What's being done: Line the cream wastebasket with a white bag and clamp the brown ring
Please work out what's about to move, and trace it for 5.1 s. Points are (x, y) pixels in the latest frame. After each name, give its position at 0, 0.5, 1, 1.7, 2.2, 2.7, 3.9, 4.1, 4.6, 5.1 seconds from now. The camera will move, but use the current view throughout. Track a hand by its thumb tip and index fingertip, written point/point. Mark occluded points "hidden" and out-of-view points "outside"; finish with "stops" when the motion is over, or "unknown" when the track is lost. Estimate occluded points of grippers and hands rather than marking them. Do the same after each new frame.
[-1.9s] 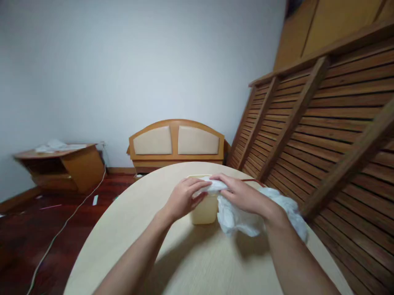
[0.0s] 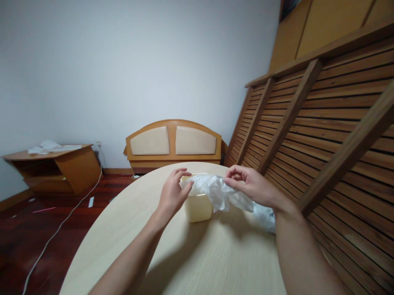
white plastic bag: (217, 192) (214, 188) (208, 185) (208, 187) (212, 180) (214, 179) (204, 191) (203, 192) (202, 197) (199, 198)
left hand: (192, 181)/(192, 176) (199, 178)/(193, 182) (183, 170)/(180, 163) (183, 180)/(190, 168) (208, 205)/(220, 198) (180, 171)/(183, 169) (188, 179)/(190, 173) (183, 177)/(186, 178) (180, 180)/(179, 180) (187, 182)/(183, 187)
right hand: (222, 179)/(224, 181) (221, 176)/(224, 168) (225, 186)/(230, 190) (223, 189)/(225, 180) (230, 163)/(233, 162) (237, 160)/(240, 158) (216, 178)/(214, 161) (215, 182)/(218, 160) (221, 180)/(229, 189) (214, 186)/(214, 188)

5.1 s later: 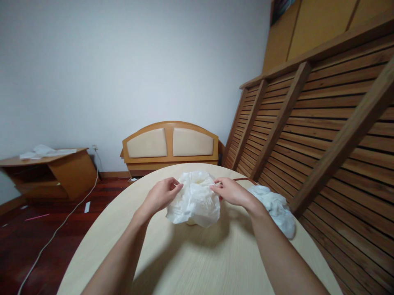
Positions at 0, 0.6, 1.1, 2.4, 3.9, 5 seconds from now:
white plastic bag: (195, 199) (195, 196) (196, 201) (194, 201) (196, 204) (193, 220)
cream wastebasket: (195, 207) (195, 207) (195, 207) (193, 215) (194, 216) (190, 229)
left hand: (182, 184)/(179, 188) (182, 184)/(181, 181) (188, 198)/(183, 197) (168, 207)/(168, 200) (179, 228)/(182, 229) (178, 227)/(182, 210)
right hand: (209, 187)/(209, 189) (203, 185)/(203, 178) (213, 199)/(204, 192) (206, 215)/(209, 204) (216, 212)/(216, 215) (216, 220)/(207, 219)

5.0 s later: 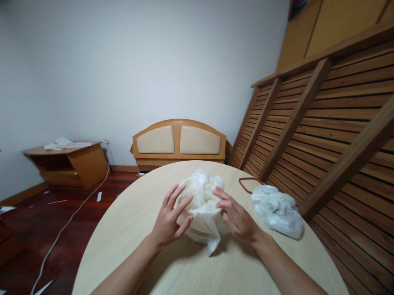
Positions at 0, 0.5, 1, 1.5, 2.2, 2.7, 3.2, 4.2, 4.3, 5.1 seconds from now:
white plastic bag: (203, 209) (203, 212) (209, 214) (214, 215) (212, 222) (212, 222) (211, 225) (209, 228) (209, 228) (211, 233)
cream wastebasket: (201, 213) (201, 216) (205, 220) (209, 221) (209, 225) (209, 225) (209, 226) stops
left hand: (188, 214)/(193, 198) (190, 213)/(194, 211) (208, 242)/(212, 242) (210, 247)/(213, 247) (179, 195)/(182, 190) (181, 194)/(179, 192) (186, 204)/(187, 192) (191, 203)/(192, 204) (191, 203)/(192, 205) (191, 205)/(191, 207)
right hand: (224, 210)/(215, 208) (228, 200)/(222, 199) (224, 193)/(222, 186) (229, 189)/(229, 189) (226, 194)/(223, 190) (228, 194)/(227, 192) (224, 195)/(222, 192) (223, 198)/(221, 200) (223, 198)/(224, 203) (223, 203)/(219, 194)

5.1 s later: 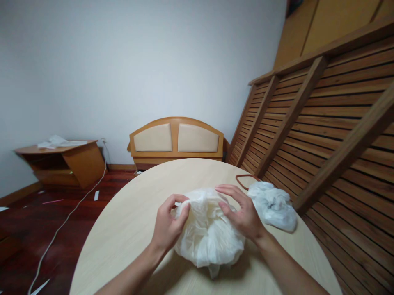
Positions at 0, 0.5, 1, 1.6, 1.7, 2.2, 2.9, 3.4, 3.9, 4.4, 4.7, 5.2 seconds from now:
white plastic bag: (208, 229) (208, 230) (208, 234) (203, 234) (197, 230) (198, 215) (191, 219) (201, 215) (202, 209) stops
cream wastebasket: (204, 225) (204, 224) (203, 225) (200, 223) (197, 221) (196, 218) (192, 216) (199, 215) (200, 212) stops
left hand: (188, 202)/(189, 204) (187, 202)/(188, 203) (186, 200)/(187, 203) (184, 199)/(184, 202) (184, 200)/(185, 203) (182, 199)/(183, 200) (173, 189)/(171, 196) (190, 216)/(192, 210) (183, 205)/(185, 199) (189, 208)/(193, 204) (186, 208)/(189, 206) (188, 211)/(192, 207)
right hand: (220, 199)/(216, 191) (221, 196)/(222, 201) (223, 198)/(221, 194) (214, 210)/(210, 210) (198, 231)/(196, 215) (186, 259)/(195, 234) (206, 225)/(198, 219) (213, 210)/(205, 208) (219, 203)/(211, 201) (217, 205)/(209, 202) (222, 201)/(213, 198) (216, 204)/(210, 200)

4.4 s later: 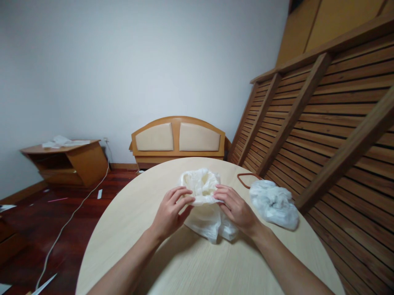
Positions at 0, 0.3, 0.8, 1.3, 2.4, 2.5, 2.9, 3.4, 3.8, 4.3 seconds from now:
left hand: (191, 205)/(195, 200) (188, 204)/(191, 202) (190, 207)/(194, 203) (189, 203)/(194, 202) (190, 207)/(195, 205) (192, 209)/(196, 207) (186, 207)/(192, 203) (199, 213)/(202, 208) (200, 215)/(204, 214) (207, 219)/(213, 216)
right hand: (219, 202)/(211, 199) (224, 198)/(215, 195) (218, 201)/(211, 197) (217, 201)/(210, 197) (216, 211)/(210, 202) (223, 203)/(217, 197) (221, 205)/(218, 198) (215, 207)/(212, 202) (221, 203)/(215, 195) (222, 197)/(221, 188)

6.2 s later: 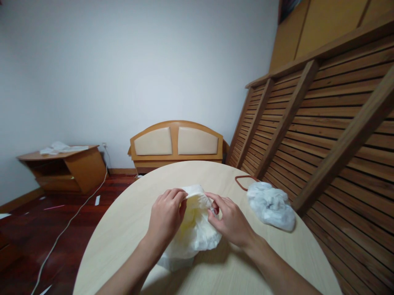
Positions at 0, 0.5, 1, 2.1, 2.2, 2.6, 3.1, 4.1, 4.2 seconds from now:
white plastic bag: (193, 227) (195, 224) (197, 229) (201, 231) (201, 231) (201, 231) (204, 224) stops
left hand: (184, 199)/(188, 196) (187, 200)/(185, 187) (182, 203)/(186, 199) (186, 210)/(192, 203) (186, 209)/(192, 203) (186, 210)/(192, 203) (192, 211)/(192, 199) (189, 210)/(191, 196) (186, 210)/(190, 200)
right hand: (211, 211)/(203, 195) (215, 204)/(209, 192) (209, 206)/(211, 187) (213, 200)/(209, 198) (214, 201)/(208, 197) (217, 203)/(208, 198) (217, 199)/(209, 195) (213, 201)/(205, 197) (211, 204)/(203, 199)

